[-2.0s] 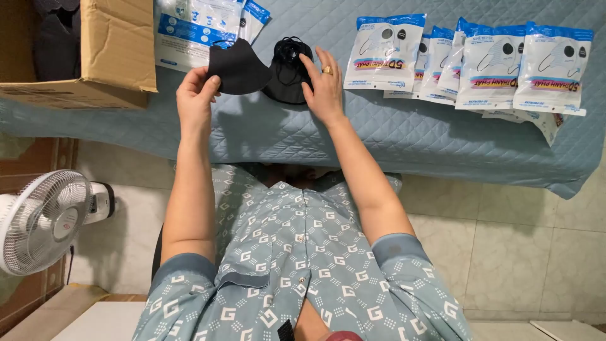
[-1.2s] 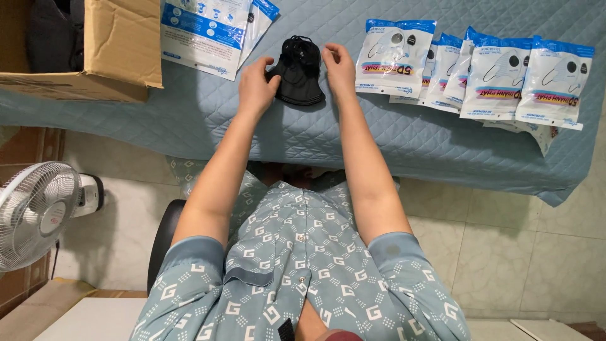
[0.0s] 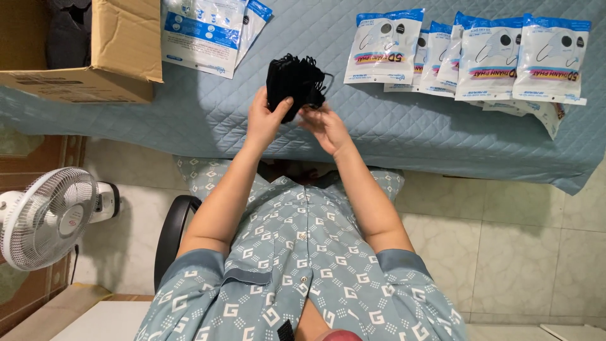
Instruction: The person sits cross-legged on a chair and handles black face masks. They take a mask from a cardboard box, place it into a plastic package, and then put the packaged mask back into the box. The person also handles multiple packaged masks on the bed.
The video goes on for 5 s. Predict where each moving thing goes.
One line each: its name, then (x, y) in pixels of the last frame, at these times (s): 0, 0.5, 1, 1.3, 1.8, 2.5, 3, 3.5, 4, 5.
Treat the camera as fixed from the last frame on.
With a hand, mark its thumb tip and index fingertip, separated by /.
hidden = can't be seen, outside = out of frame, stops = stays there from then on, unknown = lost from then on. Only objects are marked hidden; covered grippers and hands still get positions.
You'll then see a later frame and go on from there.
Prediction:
stack of black face masks: (294, 87) (316, 132) (314, 131) (297, 125) (248, 106) (292, 132) (303, 140) (282, 140) (235, 90) (241, 99)
blue and white plastic mask package: (201, 35) (201, 35) (201, 35) (201, 35) (201, 35) (201, 35) (201, 35) (201, 35) (201, 35) (210, 11)
left hand: (289, 97)/(282, 88) (312, 139)/(308, 99) (317, 152)/(288, 89) (301, 133)/(292, 105) (249, 111)/(254, 108) (291, 136)/(295, 121) (274, 138)/(287, 106) (289, 148)/(289, 121) (252, 91)/(247, 77) (249, 88)/(247, 87)
right hand: (310, 113)/(307, 103) (319, 141)/(321, 118) (323, 137)/(323, 119) (300, 142)/(300, 121) (287, 139)/(281, 111) (321, 114)/(306, 118) (319, 130)/(313, 116) (287, 140)/(283, 121) (245, 86)/(238, 65) (222, 38)/(223, 47)

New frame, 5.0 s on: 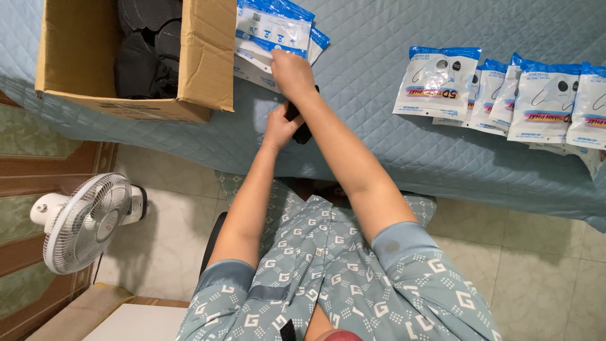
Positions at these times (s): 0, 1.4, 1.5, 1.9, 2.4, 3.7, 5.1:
stack of black face masks: (301, 123) (315, 152) (316, 155) (322, 162) (323, 158) hidden hidden
blue and white plastic mask package: (273, 34) (347, 113) (349, 114) (355, 126) (363, 132) (351, 122) (472, 90)
left hand: (306, 112)/(302, 110) (316, 151)/(313, 125) (319, 155)/(315, 125) (325, 162)/(325, 128) (330, 149)/(327, 132) (322, 151)/(325, 149) (330, 147)/(326, 116)
right hand: (280, 61)/(280, 69) (333, 132)/(330, 119) (336, 135)/(332, 120) (339, 147)/(334, 126) (340, 145)/(337, 125) (334, 151)/(330, 138) (467, 107)/(471, 104)

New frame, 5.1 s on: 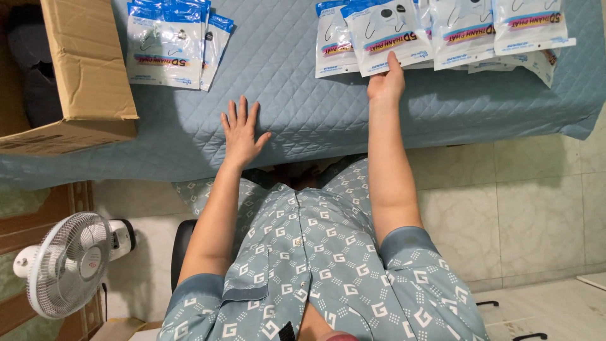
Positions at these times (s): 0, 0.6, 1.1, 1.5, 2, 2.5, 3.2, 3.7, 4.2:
stack of black face masks: hidden hidden hidden (45, 41) (45, 41) (45, 41) (74, 36) hidden hidden
left hand: (270, 132)/(256, 103) (269, 137)/(256, 102) (269, 150)/(258, 112) (157, 167)/(164, 139) (0, 72)/outside (27, 46)/(20, 59) (73, 38)/(41, 46) unknown
right hand: (391, 53)/(399, 48) (389, 62)/(389, 74) (251, 96)/(253, 78) (235, 95)/(240, 70) (237, 93)/(241, 69) (239, 93)/(242, 68) stops

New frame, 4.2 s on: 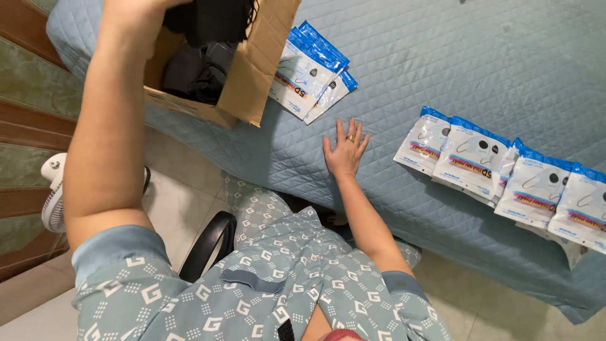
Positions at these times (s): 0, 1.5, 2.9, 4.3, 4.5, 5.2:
stack of black face masks: hidden (323, 208) (357, 197) (332, 229) (331, 224) (336, 213)
right hand: (324, 138)/(338, 120) (326, 214)/(325, 200) (382, 189)/(348, 188) (336, 222)/(330, 210) (335, 212)/(328, 204) (338, 206)/(332, 197)

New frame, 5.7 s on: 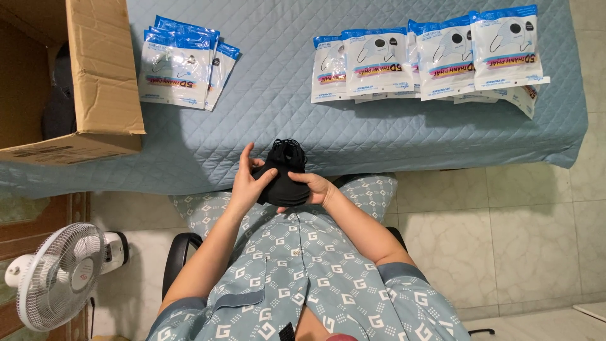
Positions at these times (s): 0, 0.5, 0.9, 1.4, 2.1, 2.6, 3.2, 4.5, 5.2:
stack of black face masks: (283, 177) (286, 169) (295, 146) (294, 120) (297, 119) stops
black face mask: hidden hidden hidden hidden hidden hidden (264, 107) (235, 102) (232, 107)
left hand: (275, 170)/(250, 144) (286, 176)/(251, 149) (283, 177)/(251, 153) (269, 174)/(264, 160) (284, 125)/(268, 108) (283, 129)/(277, 116) (255, 115)/(254, 106) (270, 118)/(263, 97) (272, 120)/(264, 98)
right hand: (289, 172)/(272, 181) (296, 162)/(277, 169) (296, 154)/(284, 148) (297, 124)/(283, 119) (301, 119)/(287, 118) (301, 119)/(287, 118) (300, 120)/(288, 117) (304, 116)/(290, 116) (304, 116)/(291, 116)

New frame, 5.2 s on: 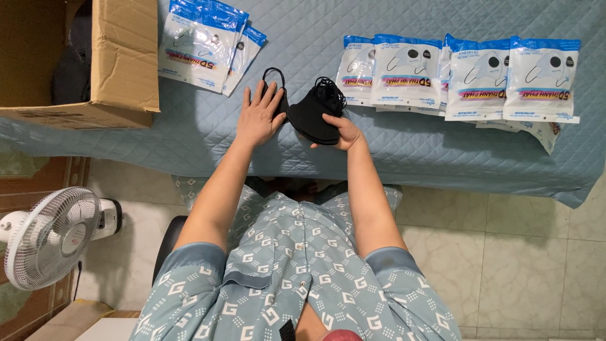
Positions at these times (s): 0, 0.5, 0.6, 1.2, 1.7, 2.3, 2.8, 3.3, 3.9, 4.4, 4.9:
black face mask: hidden hidden hidden hidden (307, 112) (305, 115) (264, 93) (266, 97) (270, 109) stops
left hand: (287, 113)/(284, 89) (287, 113)/(283, 89) (287, 113)/(283, 89) (302, 119)/(291, 103) (300, 120)/(295, 111) (286, 111)/(282, 109) (244, 94)/(241, 90) (248, 100)/(244, 89) (266, 117)/(256, 96) (272, 128)/(260, 100) (274, 130)/(262, 101)

